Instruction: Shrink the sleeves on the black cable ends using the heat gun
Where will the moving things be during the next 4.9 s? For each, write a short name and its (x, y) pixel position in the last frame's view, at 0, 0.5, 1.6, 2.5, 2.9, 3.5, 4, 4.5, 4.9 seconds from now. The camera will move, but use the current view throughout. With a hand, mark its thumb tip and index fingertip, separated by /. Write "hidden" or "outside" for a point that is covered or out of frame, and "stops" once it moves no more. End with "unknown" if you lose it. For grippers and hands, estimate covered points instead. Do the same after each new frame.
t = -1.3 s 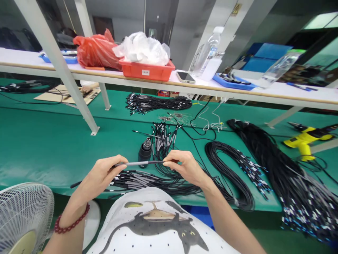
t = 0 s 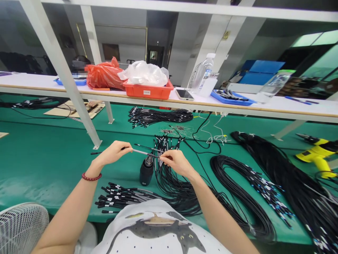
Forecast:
black cable with grey and white sleeves: (141, 152) (142, 152) (142, 151) (141, 150) (140, 149) (143, 148) (143, 163) (143, 168) (140, 154)
left hand: (134, 148)/(132, 154) (134, 150)/(131, 154) (134, 149)/(131, 151) (133, 145)/(132, 149) (133, 145)/(131, 148) (135, 144)/(132, 149) (131, 161)/(127, 166) (129, 167)/(130, 170) (133, 151)/(131, 156)
right hand: (161, 158)/(160, 162) (161, 158)/(160, 161) (160, 158)/(161, 160) (159, 158)/(159, 163) (158, 158)/(158, 163) (160, 159)/(160, 163) (171, 171)/(170, 177) (172, 173)/(172, 179) (160, 160)/(161, 164)

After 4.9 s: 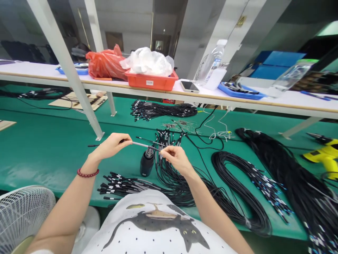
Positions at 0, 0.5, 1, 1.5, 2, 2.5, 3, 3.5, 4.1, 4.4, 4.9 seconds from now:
black cable with grey and white sleeves: (140, 145) (140, 141) (140, 141) (140, 152) (140, 144) (141, 140) (142, 140) (142, 140) (147, 146) (169, 168) (164, 187)
left hand: (133, 142)/(131, 147) (132, 137)/(131, 140) (133, 136)/(130, 142) (130, 146)/(128, 153) (132, 140)/(130, 145) (135, 136)/(135, 140) (135, 136)/(135, 139) (135, 136)/(135, 140) (126, 143)/(127, 143) (127, 162)/(126, 166) (151, 182)/(151, 186)
right hand: (160, 152)/(161, 156) (158, 149)/(157, 152) (158, 149)/(158, 154) (162, 158)/(161, 165) (159, 152)/(159, 156) (159, 149)/(158, 151) (160, 149)/(158, 150) (161, 149)/(160, 150) (174, 154)/(174, 156) (196, 171)/(199, 170) (177, 175)/(173, 171)

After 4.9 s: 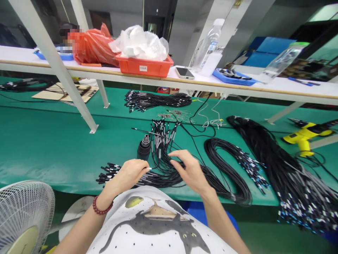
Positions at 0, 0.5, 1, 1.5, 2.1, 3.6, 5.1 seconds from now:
black cable with grey and white sleeves: (161, 171) (157, 163) (155, 150) (151, 135) (149, 135) stops
left hand: (149, 168)/(148, 172) (145, 167)/(145, 169) (146, 148)/(140, 157) (142, 131)/(139, 141) (141, 133)/(140, 137) (141, 131)/(139, 138) (140, 131)/(139, 140)
right hand: (173, 160)/(169, 156) (158, 162)/(157, 167) (160, 148)/(161, 155) (155, 133)/(156, 137) (153, 134)/(154, 137) stops

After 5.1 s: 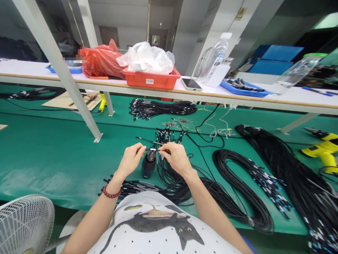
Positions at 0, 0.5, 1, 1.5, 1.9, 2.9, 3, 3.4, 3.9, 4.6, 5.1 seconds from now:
black cable with grey and white sleeves: (154, 150) (154, 150) (154, 150) (154, 149) (154, 151) (156, 147) (161, 144) (181, 143) (184, 144) stops
left hand: (146, 146)/(144, 155) (146, 149)/(146, 151) (145, 145)/(143, 156) (145, 146)/(142, 153) (144, 144)/(139, 158) (141, 143)/(141, 155) (139, 142)/(140, 153) (139, 166)/(134, 158) (153, 174)/(145, 162) (150, 177)/(144, 167) (150, 177)/(145, 166)
right hand: (160, 151)/(158, 152) (161, 152)/(159, 152) (159, 151)/(158, 154) (160, 152)/(160, 153) (160, 153)/(159, 155) (161, 150)/(161, 154) (164, 147)/(163, 151) (177, 146)/(181, 141) (164, 171)/(162, 168) (156, 161)/(155, 162) (150, 159)/(150, 163)

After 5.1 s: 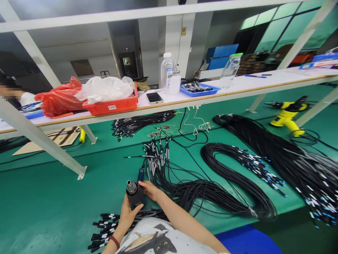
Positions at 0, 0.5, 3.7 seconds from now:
right hand: (137, 181)/(139, 186) (136, 184)/(138, 184) (143, 175)/(138, 185)

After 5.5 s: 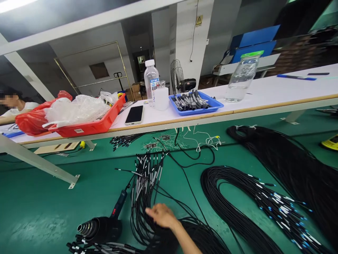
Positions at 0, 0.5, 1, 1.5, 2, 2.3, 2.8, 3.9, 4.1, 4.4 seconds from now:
black cable with grey and white sleeves: (160, 173) (159, 175) (174, 181) (160, 181) stops
black cable with grey and white sleeves: hidden hidden hidden hidden hidden outside outside (71, 228) stops
right hand: (149, 210)/(155, 218) (153, 186)/(155, 187) (165, 199)/(165, 201) (147, 219)/(151, 212) outside/(127, 253) outside outside (79, 224)/(82, 230) stops

